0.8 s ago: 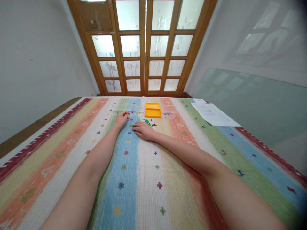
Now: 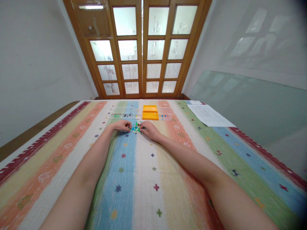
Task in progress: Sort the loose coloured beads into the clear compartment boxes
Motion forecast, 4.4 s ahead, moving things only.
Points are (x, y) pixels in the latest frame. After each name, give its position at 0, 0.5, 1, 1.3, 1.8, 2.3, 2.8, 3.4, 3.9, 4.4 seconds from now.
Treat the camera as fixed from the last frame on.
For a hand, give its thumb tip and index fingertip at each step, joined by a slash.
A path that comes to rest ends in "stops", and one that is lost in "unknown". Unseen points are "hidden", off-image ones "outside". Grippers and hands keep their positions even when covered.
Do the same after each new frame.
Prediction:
blue bead: (140, 127) (165, 112) (166, 114) hidden hidden hidden hidden hidden hidden hidden
green bead: hidden (129, 122) (123, 129) (125, 130) (129, 126) (118, 117) hidden hidden hidden hidden
left hand: (129, 132)/(130, 130) (129, 124)/(128, 124) (125, 127)/(123, 125) (126, 125)/(124, 125) (127, 130)/(127, 129) (118, 118)/(119, 117) (117, 118)/(117, 113) (131, 124)/(134, 124) stops
right hand: (141, 130)/(140, 131) (166, 113)/(164, 112) (168, 115)/(166, 113) (165, 116)/(162, 116) (162, 118)/(159, 117) (156, 121)/(153, 121) (149, 127)/(148, 128) (155, 119)/(154, 119) (159, 118)/(156, 114) (158, 117)/(156, 114)

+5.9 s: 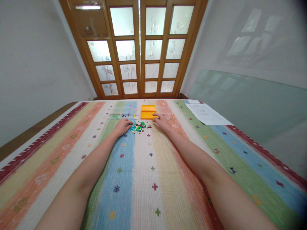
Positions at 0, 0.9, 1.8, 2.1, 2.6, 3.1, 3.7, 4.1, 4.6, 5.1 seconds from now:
green bead: hidden hidden hidden hidden (127, 121) (120, 118) hidden hidden hidden hidden
blue bead: hidden hidden hidden hidden hidden hidden hidden (145, 125) (151, 118) (161, 113)
left hand: (131, 126)/(133, 125) (121, 118)/(121, 117) (125, 122)/(126, 120) (130, 126)/(131, 125) (129, 124)/(129, 125) (122, 120)/(123, 119) (116, 116)/(117, 114) (116, 116)/(113, 112) (121, 119)/(122, 116) (132, 124)/(135, 123)
right hand: (155, 119)/(152, 115) (154, 119)/(152, 117) (154, 119)/(151, 118) (153, 120)/(151, 118) (148, 123)/(146, 123) (145, 129)/(141, 129) (144, 130)/(143, 132) (146, 127)/(144, 127) (153, 120)/(151, 120) (162, 116)/(160, 114)

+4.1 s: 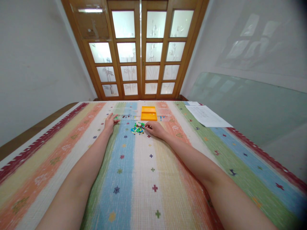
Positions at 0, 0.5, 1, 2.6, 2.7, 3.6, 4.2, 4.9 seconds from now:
blue bead: (145, 126) (151, 120) (161, 115) hidden hidden hidden hidden hidden
left hand: (117, 116)/(114, 113) (121, 119)/(122, 117) (133, 125)/(136, 124) (112, 116)/(114, 114) (112, 116)/(115, 114) (132, 124)/(135, 124) (137, 126)/(140, 127) (124, 117)/(128, 116)
right hand: (146, 128)/(144, 129) (153, 121)/(151, 122) (163, 117)/(160, 116) (152, 128)/(149, 129) (152, 129)/(149, 129) (149, 128)/(148, 129) (149, 126)/(147, 127) (149, 125)/(148, 127)

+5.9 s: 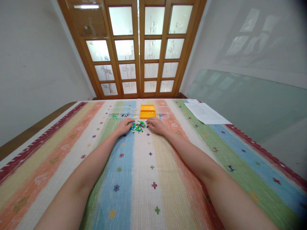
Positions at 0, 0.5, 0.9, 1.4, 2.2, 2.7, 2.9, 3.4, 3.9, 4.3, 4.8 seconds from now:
left hand: (132, 124)/(136, 123) (131, 126)/(136, 124) (132, 126)/(136, 125) (132, 126)/(136, 125) (132, 126)/(136, 125) (130, 127)/(133, 126) (133, 127)/(136, 126) (133, 126)/(134, 125) (138, 129)/(143, 126) (137, 127)/(140, 126) (137, 129)/(140, 129)
right hand: (148, 124)/(147, 125) (143, 132)/(140, 133) (141, 134)/(139, 134) (145, 125)/(145, 125) (153, 118)/(152, 113) (152, 119)/(151, 114) (152, 119)/(150, 115) (152, 119)/(150, 115) (149, 122)/(147, 123) (145, 131)/(144, 130) (152, 119)/(152, 120)

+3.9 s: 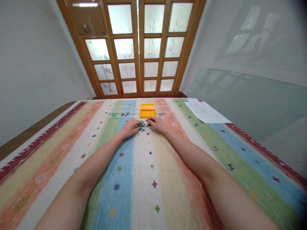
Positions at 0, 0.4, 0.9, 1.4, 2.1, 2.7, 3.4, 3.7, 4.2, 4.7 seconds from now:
blue bead: hidden hidden (152, 118) (161, 113) (162, 114) hidden hidden hidden hidden hidden
green bead: hidden hidden hidden hidden hidden (138, 125) (125, 114) (115, 113) hidden hidden
left hand: (138, 128)/(143, 125) (137, 126)/(140, 125) (137, 129)/(140, 128) (136, 128)/(139, 128) (136, 126)/(137, 126) (138, 128)/(139, 128) (124, 117)/(126, 116) (114, 117)/(116, 114) (115, 118)/(112, 110) (134, 126)/(136, 126)
right hand: (149, 121)/(147, 122) (145, 131)/(144, 130) (152, 118)/(152, 119) (163, 113)/(162, 114) (164, 114)/(163, 113) (161, 116)/(160, 115) (159, 117)/(157, 115) stops

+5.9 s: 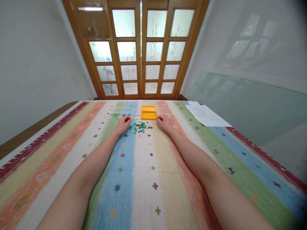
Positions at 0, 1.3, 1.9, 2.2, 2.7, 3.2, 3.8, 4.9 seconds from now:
white bead: hidden hidden hidden hidden hidden (145, 125) (154, 118) (150, 115)
left hand: (132, 120)/(132, 121) (128, 128)/(132, 128) (132, 129)/(133, 130) (132, 131)/(135, 130) (135, 129)/(136, 129) (141, 126)/(142, 125) (140, 129)/(140, 130) (139, 129)/(140, 130)
right hand: (159, 119)/(156, 120) (158, 119)/(156, 120) (158, 119)/(156, 120) (158, 119)/(156, 120) (158, 119)/(155, 120) (145, 126)/(144, 127) (155, 118)/(155, 120) (149, 126)/(148, 127)

